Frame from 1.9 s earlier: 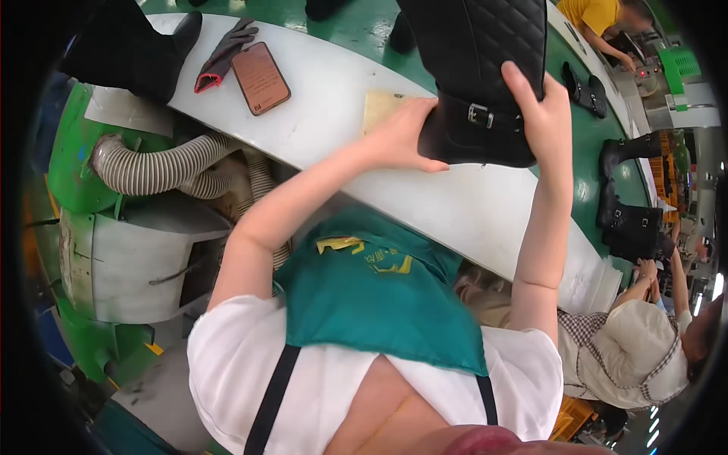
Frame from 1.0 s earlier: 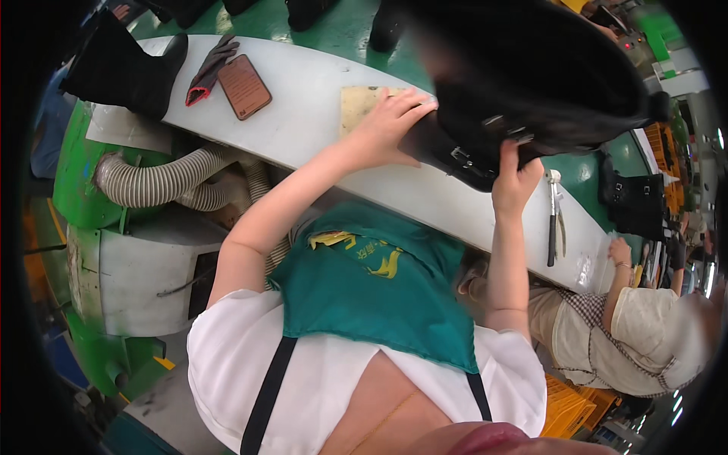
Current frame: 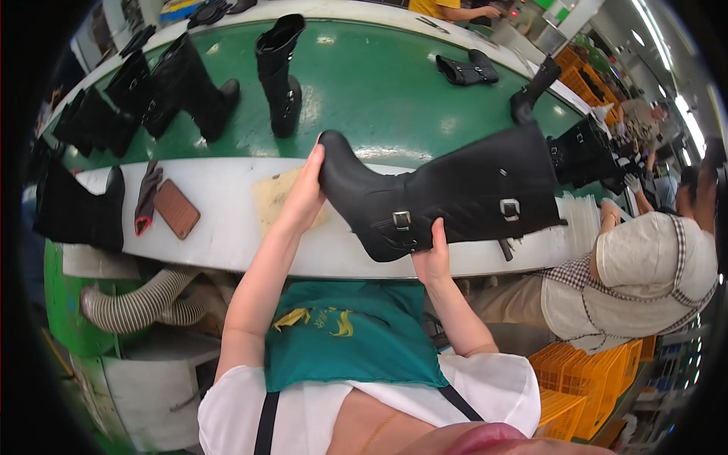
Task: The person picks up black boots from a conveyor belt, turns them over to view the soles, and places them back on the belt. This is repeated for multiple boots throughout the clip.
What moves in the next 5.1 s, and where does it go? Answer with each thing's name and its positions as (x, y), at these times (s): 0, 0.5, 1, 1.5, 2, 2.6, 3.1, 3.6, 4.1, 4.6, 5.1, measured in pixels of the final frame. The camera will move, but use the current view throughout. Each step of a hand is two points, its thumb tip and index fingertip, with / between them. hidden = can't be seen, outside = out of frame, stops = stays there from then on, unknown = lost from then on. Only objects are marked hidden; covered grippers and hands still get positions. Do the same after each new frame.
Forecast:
black quilted boot with buckles: (438, 199) (412, 177) (455, 143) (511, 114) (520, 116) stops
metal pincer pliers: (499, 212) (499, 212) (499, 212) (499, 212) (499, 212) (499, 212) (496, 214) (451, 103) (458, 99) (470, 139) (532, 220)
left hand: (315, 147)/(325, 139) (341, 133)/(356, 121) (316, 166)/(315, 153) (336, 228)/(343, 210) (340, 228)/(346, 217) (338, 230)/(345, 220) (337, 231)/(345, 222) (330, 236)/(337, 228) (324, 243)/(333, 234) (332, 229)/(339, 223) (333, 227)/(337, 209)
right hand: (444, 219)/(422, 202) (460, 183)/(436, 179) (473, 152)/(450, 149) (495, 126)/(505, 123) (404, 217)/(397, 199) (491, 235)/(494, 222) (505, 234)/(511, 233) (453, 102)/(449, 104) (456, 93)/(455, 96) (498, 156)/(484, 148) (556, 238)/(543, 227)

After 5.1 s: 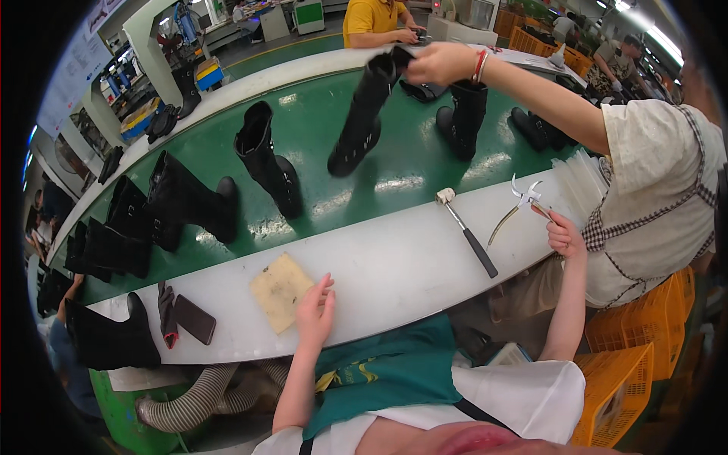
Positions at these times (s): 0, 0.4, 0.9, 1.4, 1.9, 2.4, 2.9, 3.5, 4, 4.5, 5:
black quilted boot with buckles: (364, 114) (364, 114) (337, 155) (403, 160) (401, 209) (393, 218) (422, 245) (425, 293) (413, 287) stops
left hand: (331, 294)/(329, 277) (334, 294)/(332, 274) (335, 294)/(333, 277) (337, 292)/(338, 276) (342, 268)/(330, 238) (327, 258)/(339, 229) (320, 251)/(316, 222) (336, 253)/(332, 229) (327, 258)/(336, 237) stops
right hand: (553, 214)/(537, 209) (536, 211)/(533, 205) (337, 203)/(346, 175) (421, 156)/(401, 161) (453, 212)/(425, 208) (452, 213)/(422, 209) (441, 266)/(424, 239) (411, 319)/(410, 293) (396, 323)/(399, 300) stops

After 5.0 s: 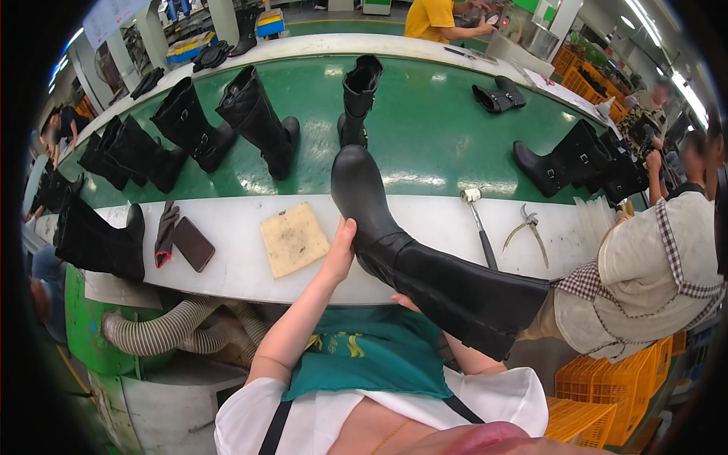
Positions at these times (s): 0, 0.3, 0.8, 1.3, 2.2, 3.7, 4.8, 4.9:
left hand: (347, 218)/(361, 204) (352, 220)/(358, 203) (354, 220)/(334, 187) (354, 221)/(337, 189) (351, 222)/(335, 189) (348, 225)/(335, 193) (341, 226)/(329, 194) (339, 227)/(327, 194)
right hand: (393, 302)/(401, 276) (396, 303)/(401, 278) (396, 303)/(406, 268) (400, 298)/(412, 261) (397, 299)/(410, 264) (398, 297)/(403, 276) (391, 301)/(397, 279) (389, 301)/(396, 279)

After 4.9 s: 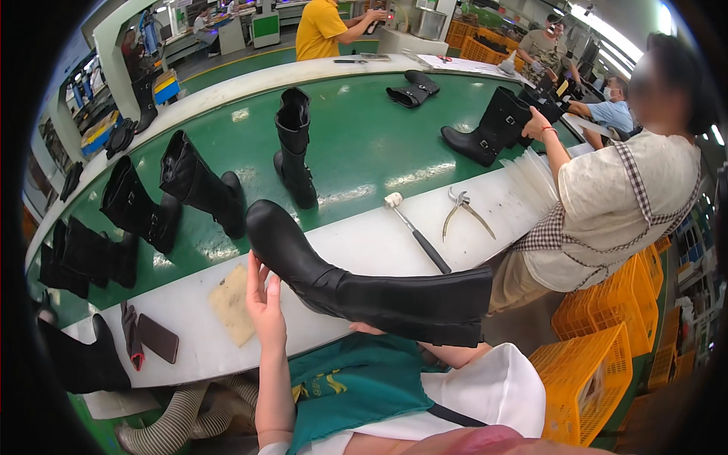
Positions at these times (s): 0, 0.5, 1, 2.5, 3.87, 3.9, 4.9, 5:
black quilted boot with buckles: (364, 293) (364, 295) (364, 295) (365, 294) (345, 258) (344, 257) (387, 256) (416, 239)
right hand: (353, 328)/(353, 305) (352, 331)/(350, 307) (353, 329)/(356, 313) (355, 327)/(356, 313) (419, 249)/(384, 243) (420, 249)/(384, 243) (446, 248)/(418, 249) (467, 236)/(440, 232)

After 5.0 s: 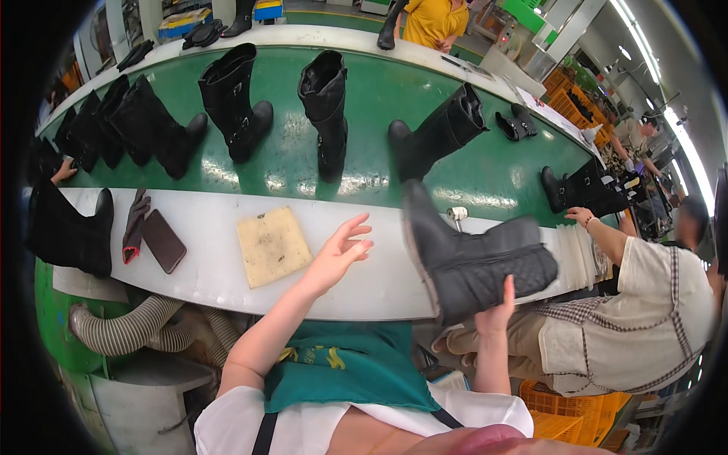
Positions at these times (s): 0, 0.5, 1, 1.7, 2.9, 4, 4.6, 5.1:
black quilted boot with buckles: (472, 262) (514, 169) (525, 178) stops
small hammer with black handle: (458, 224) (458, 224) (458, 224) (458, 224) (458, 224) (458, 224) (458, 224) (468, 262)
left hand: (366, 242)/(363, 215) (356, 249)/(362, 234) (356, 259)/(362, 247) (347, 261)/(350, 253) (344, 261)/(348, 254) (339, 264)/(343, 255) (347, 264)/(354, 255) (345, 264)/(352, 255)
right hand: (512, 278)/(490, 263) (494, 184)/(504, 180) (471, 227)/(493, 203) (345, 260)/(334, 238) unknown

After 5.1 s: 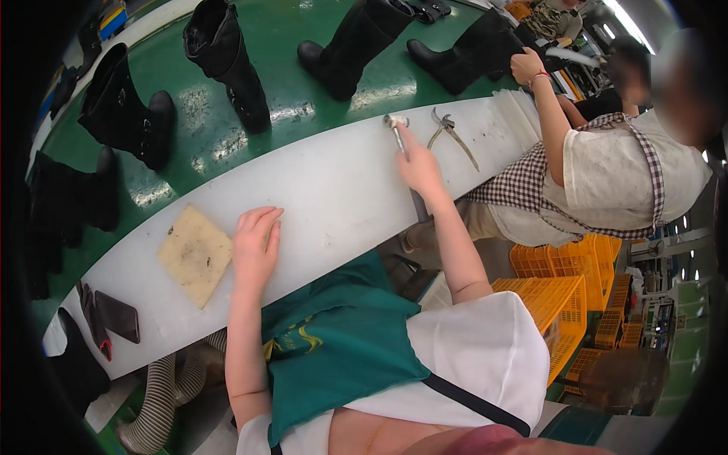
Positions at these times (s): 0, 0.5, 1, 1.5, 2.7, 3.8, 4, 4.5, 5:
black quilted boot with buckles: (353, 45) (353, 45) (354, 39) (206, 63) (358, 188) (162, 237) (167, 252) (355, 161) (405, 49)
left hand: (277, 226)/(279, 213) (273, 227)/(275, 215) (277, 227)/(280, 217) (281, 231)/(283, 220) (250, 175)/(289, 159) (232, 220)/(263, 228) (231, 221)/(263, 229) (292, 198)/(264, 180) (292, 212)/(289, 187)
right hand: (403, 152)/(402, 133) (385, 115)/(400, 94) (331, 68)/(339, 62) (204, 96)/(224, 71) (327, 244)/(326, 158) (402, 160)/(358, 137) (382, 171)/(344, 147) (364, 169)/(343, 164) (395, 64)/(397, 61)

